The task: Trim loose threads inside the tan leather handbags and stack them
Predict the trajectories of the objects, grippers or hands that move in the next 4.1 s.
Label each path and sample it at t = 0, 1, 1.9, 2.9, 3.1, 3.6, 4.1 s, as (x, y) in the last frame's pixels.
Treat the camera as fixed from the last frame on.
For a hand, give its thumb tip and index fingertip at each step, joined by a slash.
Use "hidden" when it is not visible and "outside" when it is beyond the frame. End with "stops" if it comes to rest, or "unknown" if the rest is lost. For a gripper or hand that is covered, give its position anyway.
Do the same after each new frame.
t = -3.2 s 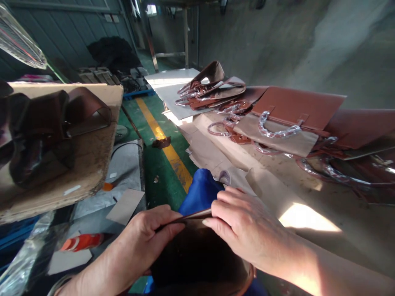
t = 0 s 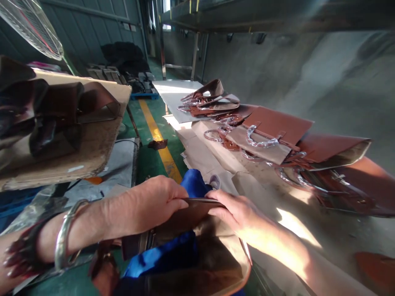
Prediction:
brown leather handbag: (182, 251) (181, 235) (187, 235) (168, 219) (170, 218) (164, 241) (159, 238)
left hand: (183, 202)/(178, 220) (187, 195)/(187, 206) (187, 208)/(177, 221) (196, 188)/(198, 196) (184, 182)/(183, 193) (187, 213)/(188, 227) (182, 201)/(186, 212)
right hand: (212, 207)/(205, 198) (207, 191)/(212, 197) (206, 192)/(205, 196) (213, 232)/(209, 247) (242, 211)/(242, 225) (227, 209)/(228, 209) (202, 193)/(209, 199)

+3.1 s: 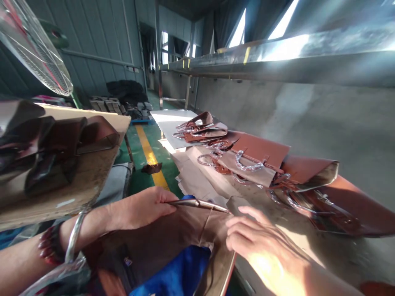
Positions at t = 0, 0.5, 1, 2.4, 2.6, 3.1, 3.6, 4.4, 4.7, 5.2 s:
brown leather handbag: (164, 255) (157, 285) (151, 281) (160, 280) (164, 271) (157, 283) (153, 291) (149, 293) stops
left hand: (178, 212)/(177, 224) (181, 248)/(182, 264) (176, 234)/(180, 246) (194, 247)/(197, 246) (203, 234)/(208, 241) (197, 230)/(204, 238) (196, 226)/(207, 229) (197, 225)/(206, 231) (196, 227)/(205, 233) (198, 228)/(205, 236)
right hand: (234, 240)/(235, 257) (221, 240)/(223, 240) (196, 223)/(203, 229) (196, 222)/(198, 232) (199, 226)/(200, 228) (211, 222)/(209, 227) (211, 223)/(212, 231) (208, 221)/(209, 227) (210, 221)/(211, 227) (212, 221)/(212, 226)

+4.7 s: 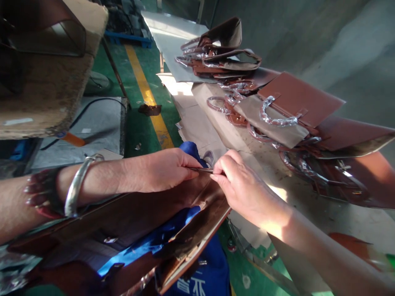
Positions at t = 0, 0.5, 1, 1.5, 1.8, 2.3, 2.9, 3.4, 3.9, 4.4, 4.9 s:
brown leather handbag: (136, 233) (136, 232) (135, 230) (157, 217) (172, 212) (169, 207) (188, 219) (181, 214) (175, 217) (171, 220) (165, 221)
left hand: (199, 177)/(208, 183) (202, 178)/(208, 186) (200, 179)/(208, 190) (204, 182)/(207, 191) (218, 190)/(213, 192) (219, 174)/(227, 177) (210, 171)/(211, 180) (203, 165)/(205, 173) unknown
right hand: (217, 174)/(218, 180) (219, 173)/(219, 178) (215, 172)/(221, 175) (212, 170)/(215, 180) (215, 173)/(217, 183) (214, 214)/(204, 191) (217, 185)/(229, 183) (218, 169)/(219, 175) (216, 169)/(223, 178) (216, 169)/(226, 179) (216, 167)/(228, 176)

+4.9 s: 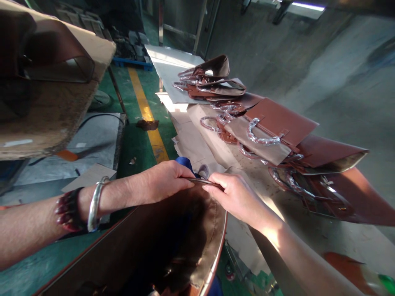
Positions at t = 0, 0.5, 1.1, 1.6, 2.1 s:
brown leather handbag: (154, 244) (146, 246) (164, 232) (204, 195) (136, 239)

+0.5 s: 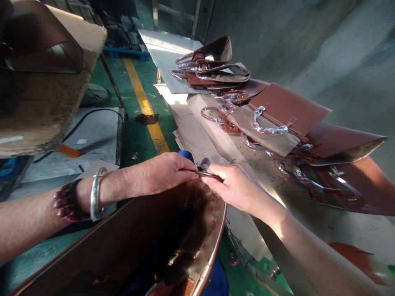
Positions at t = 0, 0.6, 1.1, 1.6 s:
brown leather handbag: (148, 243) (166, 229) (207, 190) (137, 236)
left hand: (198, 177)/(199, 183) (198, 179)/(197, 192) unknown

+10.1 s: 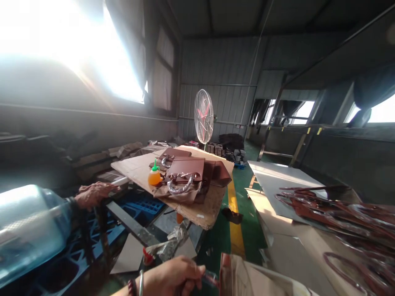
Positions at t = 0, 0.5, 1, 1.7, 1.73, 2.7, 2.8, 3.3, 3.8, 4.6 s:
brown leather handbag: (256, 281) outside outside outside outside outside outside outside outside outside
left hand: (211, 267)/(198, 282) outside outside outside outside outside outside outside outside outside

